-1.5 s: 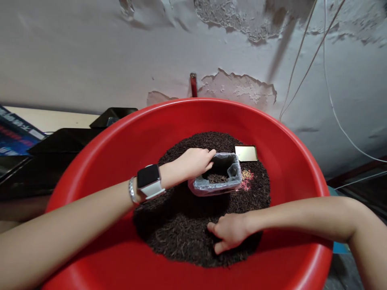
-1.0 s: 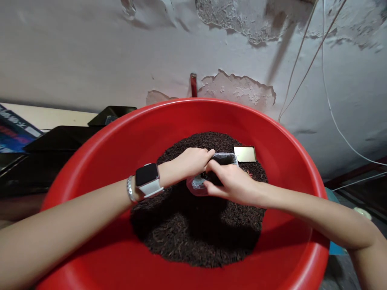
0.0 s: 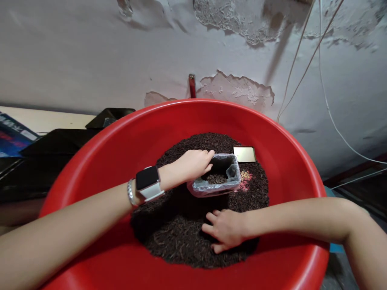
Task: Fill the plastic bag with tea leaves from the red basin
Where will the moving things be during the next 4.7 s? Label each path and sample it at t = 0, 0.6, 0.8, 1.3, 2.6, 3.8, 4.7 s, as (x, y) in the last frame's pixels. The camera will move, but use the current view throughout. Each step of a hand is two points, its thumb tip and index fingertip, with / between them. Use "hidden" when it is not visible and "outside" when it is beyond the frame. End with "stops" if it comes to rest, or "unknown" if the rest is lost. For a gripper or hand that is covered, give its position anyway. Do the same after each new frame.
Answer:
right hand: (210, 255)/(205, 230) (211, 253)/(202, 224) (212, 254)/(205, 225) (208, 256)/(208, 230) (228, 276)/(194, 253) (196, 229)/(197, 210) (223, 261)/(208, 229)

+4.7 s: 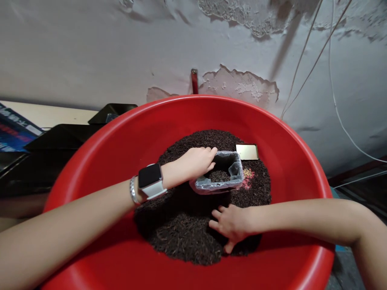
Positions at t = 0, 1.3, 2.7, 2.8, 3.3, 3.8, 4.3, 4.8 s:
tea pouch with clear plastic liner: (218, 172) (218, 172) (217, 172) (218, 172) (221, 164) (218, 172) stops
right hand: (225, 258)/(210, 226) (201, 244)/(198, 231) (216, 260)/(209, 236) (208, 250)/(205, 231) (206, 198)/(204, 190) (215, 248)/(207, 224) (215, 254)/(211, 226) (200, 207)/(203, 195)

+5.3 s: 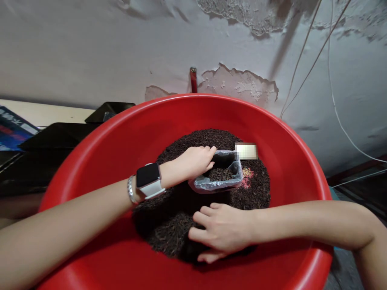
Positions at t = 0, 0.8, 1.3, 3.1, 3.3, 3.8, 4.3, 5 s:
left hand: (212, 161)/(212, 156) (212, 162)/(211, 156) (210, 160)/(212, 155) (213, 162)/(211, 156) (213, 162)/(211, 156) (216, 137)/(212, 139) (226, 248)/(245, 227) (204, 246)/(221, 238)
right hand: (198, 262)/(196, 235) (203, 271)/(210, 245) (199, 190)/(203, 183) (248, 256)/(236, 229) (245, 263)/(233, 239) (216, 176)/(216, 165) (219, 163)/(223, 153) (222, 159)/(226, 163)

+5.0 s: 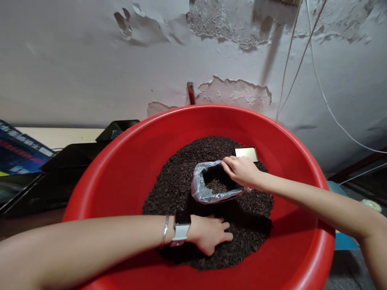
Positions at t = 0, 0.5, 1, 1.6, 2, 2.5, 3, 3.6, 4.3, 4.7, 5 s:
tea pouch with clear plastic liner: (216, 182) (223, 195) (216, 185) (216, 189) (217, 188) (212, 179) (216, 188) (216, 188) (207, 174) (208, 175) (217, 189)
left hand: (212, 250)/(227, 242) (224, 178)/(227, 178) (217, 270)/(247, 246) (197, 273)/(231, 242) (226, 242)/(235, 240) (234, 194)/(234, 188) (186, 272)/(230, 238) (212, 228)/(218, 231) (228, 196)/(240, 191) (234, 199)/(237, 194) (224, 277)/(251, 252)
right hand: (222, 164)/(226, 167) (225, 170)/(225, 167) (222, 165)/(226, 169) (221, 170)/(226, 172) (221, 170)/(226, 172) (224, 173)/(226, 172) (222, 169)/(226, 172) (221, 170)/(226, 171) (223, 173)/(224, 172) (223, 173)/(224, 172) (221, 170)/(225, 171)

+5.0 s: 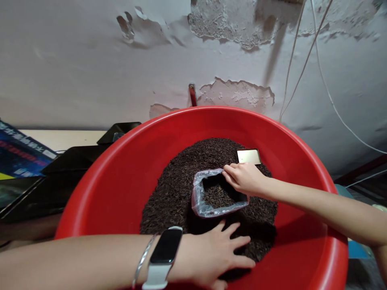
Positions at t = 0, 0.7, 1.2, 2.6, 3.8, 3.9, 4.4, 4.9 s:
tea pouch with clear plastic liner: (219, 193) (219, 193) (217, 189) (218, 192) (227, 198) (225, 193) (218, 195) (219, 196)
left hand: outside/(256, 264) (209, 287)/(235, 258) (242, 238)/(258, 237) (188, 276)/(219, 235) (224, 200)/(226, 191) (234, 217)/(236, 207) (199, 279)/(223, 239) (191, 285)/(215, 229)

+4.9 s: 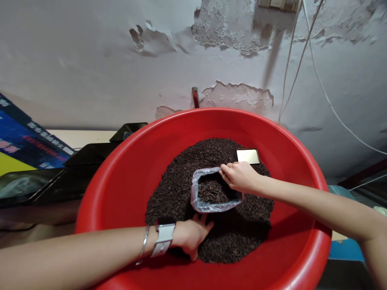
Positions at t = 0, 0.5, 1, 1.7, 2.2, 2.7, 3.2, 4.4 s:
tea pouch with clear plastic liner: (216, 190) (216, 190) (225, 195) (215, 190) (215, 190) (216, 192) (214, 189) (216, 191)
left hand: (187, 269)/(212, 222) (221, 252)/(233, 239) (223, 188)/(226, 178) (204, 262)/(219, 220) (204, 258)/(212, 217) (206, 268)/(226, 236) (230, 236)/(241, 232) (210, 269)/(222, 227)

